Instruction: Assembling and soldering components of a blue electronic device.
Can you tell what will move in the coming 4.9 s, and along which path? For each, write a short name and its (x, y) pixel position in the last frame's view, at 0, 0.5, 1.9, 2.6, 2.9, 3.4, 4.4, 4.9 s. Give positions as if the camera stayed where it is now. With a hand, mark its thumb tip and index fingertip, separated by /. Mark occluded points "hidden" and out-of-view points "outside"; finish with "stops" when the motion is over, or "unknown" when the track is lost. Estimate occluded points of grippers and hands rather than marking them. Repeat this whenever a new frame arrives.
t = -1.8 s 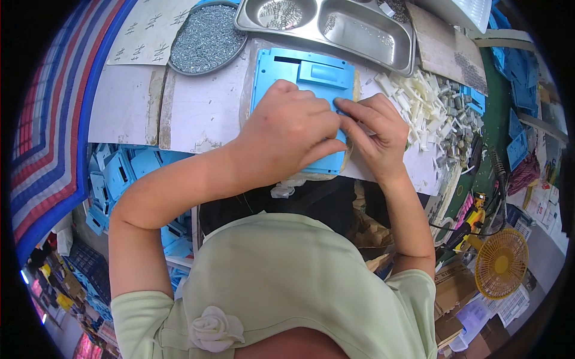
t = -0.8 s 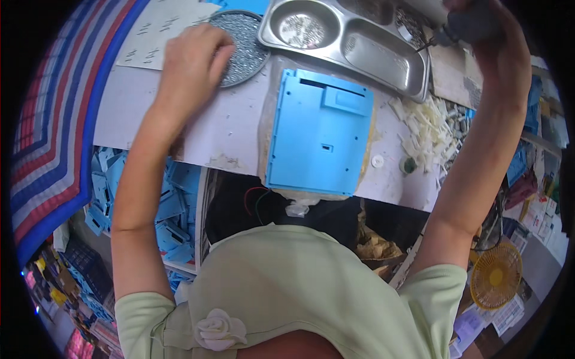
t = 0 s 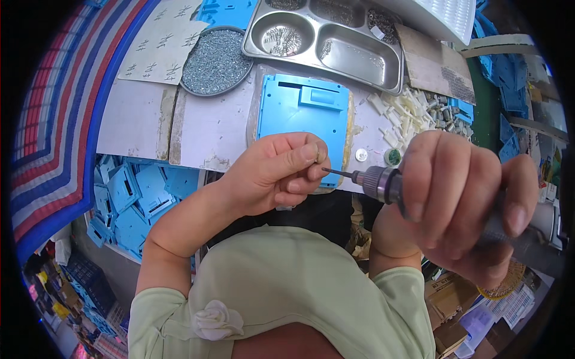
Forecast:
grey electric screwdriver: (481, 215) (477, 211) (448, 235) (434, 235) (417, 243) (416, 215) (423, 55) (366, 97)
left hand: (311, 145)/(315, 164) (315, 138)/(316, 159) (331, 194)/(327, 192) (289, 146)/(277, 141) (303, 156)/(289, 153) (302, 158)/(298, 148) (297, 164)/(293, 157) (287, 149)/(283, 138)
right hand: (490, 278)/(516, 215) (475, 260)/(500, 206) (440, 266)/(453, 224) (394, 240)/(401, 202) (352, 230)/(373, 214) (335, 196)/(360, 185) (387, 46)/(386, 41) (382, 158)/(350, 94)

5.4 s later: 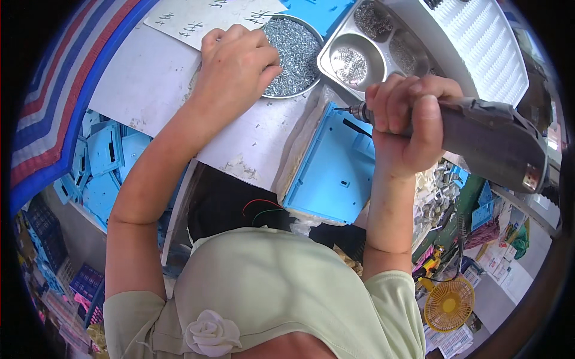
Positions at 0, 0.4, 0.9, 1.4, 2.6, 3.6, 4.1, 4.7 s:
grey electric screwdriver: (458, 133) (457, 119) (469, 181) (436, 243) (401, 284) (464, 275) (465, 236) (479, 290)
left hand: (274, 68)/(269, 63) (284, 65)/(275, 61) (303, 131)/(303, 121) (303, 169)/(303, 163) (292, 190)/(292, 184) (336, 187)/(355, 181) (330, 185)/(352, 178) (292, 163)/(289, 143)
right hand: (418, 99)/(420, 89) (411, 85)/(404, 95) (445, 158)/(430, 124) (422, 288)/(417, 201) (379, 299)/(373, 247) (457, 254)/(467, 243) (445, 214)/(444, 209) (484, 284)/(491, 266)

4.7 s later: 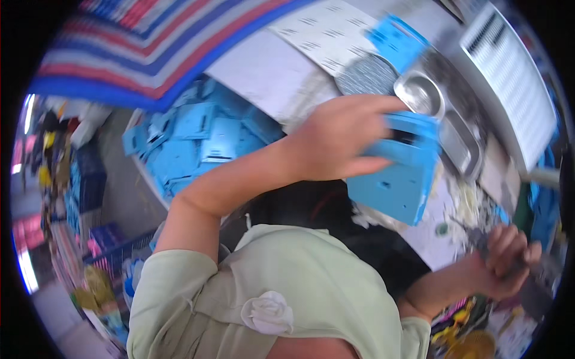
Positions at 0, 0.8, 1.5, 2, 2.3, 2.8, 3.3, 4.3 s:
grey electric screwdriver: (517, 274) (526, 206) (535, 238) (548, 207) (530, 139) stops
open blue housing with circuit board: hidden outside outside outside (395, 27) (428, 194) (414, 172) (402, 168)
left hand: (367, 152)/(369, 130) (275, 74)/(270, 67) outside outside (314, 40)/(318, 34) (359, 212)/(390, 197) (358, 199)/(383, 189) (375, 214)/(385, 209)
right hand: (521, 272)/(526, 254) (513, 197)/(516, 178) (524, 228)/(528, 223) (538, 221)/(551, 234) (413, 140)/(413, 109) (437, 188)/(421, 195) (421, 182)/(423, 198) (411, 187)/(414, 181)

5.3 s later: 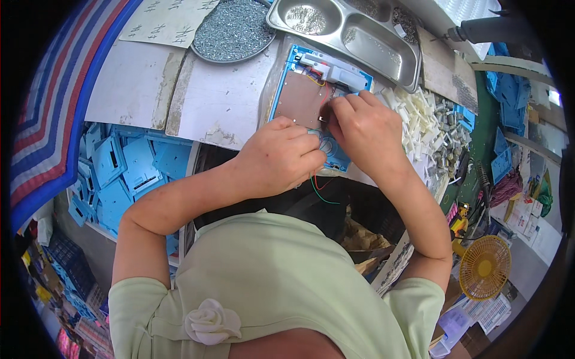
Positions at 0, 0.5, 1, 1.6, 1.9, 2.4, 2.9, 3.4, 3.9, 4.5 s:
small round black speaker: hidden hidden hidden hidden hidden hidden hidden (398, 117) (324, 147) (321, 149)
left hand: (312, 168)/(316, 160) (312, 170)/(319, 162) (264, 159)/(265, 152) (243, 166)/(239, 166) (260, 194)/(256, 189) (263, 169)/(266, 157) (260, 176)/(263, 166) (260, 168)/(266, 156) (258, 166)/(266, 153) (256, 167)/(262, 154)
right hand: (338, 118)/(340, 116) (356, 160)/(361, 157) (305, 165)/(306, 144) (296, 165)/(294, 147) (272, 164)/(277, 152) (418, 79)/(421, 71) unknown

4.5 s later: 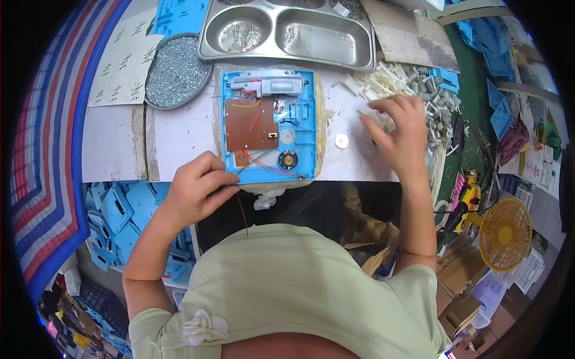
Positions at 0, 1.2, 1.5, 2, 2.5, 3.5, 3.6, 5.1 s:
white plastic latch: hidden (404, 144) (336, 190) (326, 186) (351, 179) (305, 138) stops
left hand: (234, 191)/(235, 179) (328, 33)/(339, 28) (290, 181)/(296, 165) (291, 168)/(294, 155) (287, 122)/(281, 116) (282, 129)/(279, 125) (282, 129)/(279, 125) (404, 115)/(393, 105)
right hand: (362, 125)/(368, 112) (387, 152)/(398, 134) (326, 200)/(336, 179) (320, 196)/(325, 177) (338, 191)/(350, 171) (310, 148)/(311, 130) (309, 149)/(311, 130) (418, 123)/(425, 113)

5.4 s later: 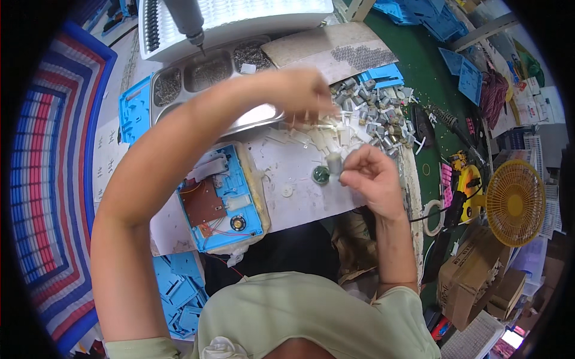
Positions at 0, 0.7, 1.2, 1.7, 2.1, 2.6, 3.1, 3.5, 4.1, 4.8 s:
small grey plastic button: (335, 165) (360, 163) (325, 169) (288, 206) (269, 214) (263, 231) (257, 231) (288, 195) (240, 176) hidden
left hand: (335, 112)/(323, 110) (329, 41)/(327, 39) (288, 160)/(296, 148) (264, 233)/(263, 222) (260, 233)/(253, 218) (250, 236)/(242, 232) (250, 237)/(240, 232) (221, 203)/(214, 191) (189, 203)/(185, 198) (204, 213)/(200, 205)
right hand: (341, 178)/(340, 160) (354, 179)/(359, 150) (336, 175)/(325, 159) (292, 219)/(285, 186) (272, 229)/(263, 200) (267, 237)/(256, 225) (265, 239)/(253, 228) (289, 205)/(283, 183) (247, 184)/(241, 171) (224, 189)/(209, 181)

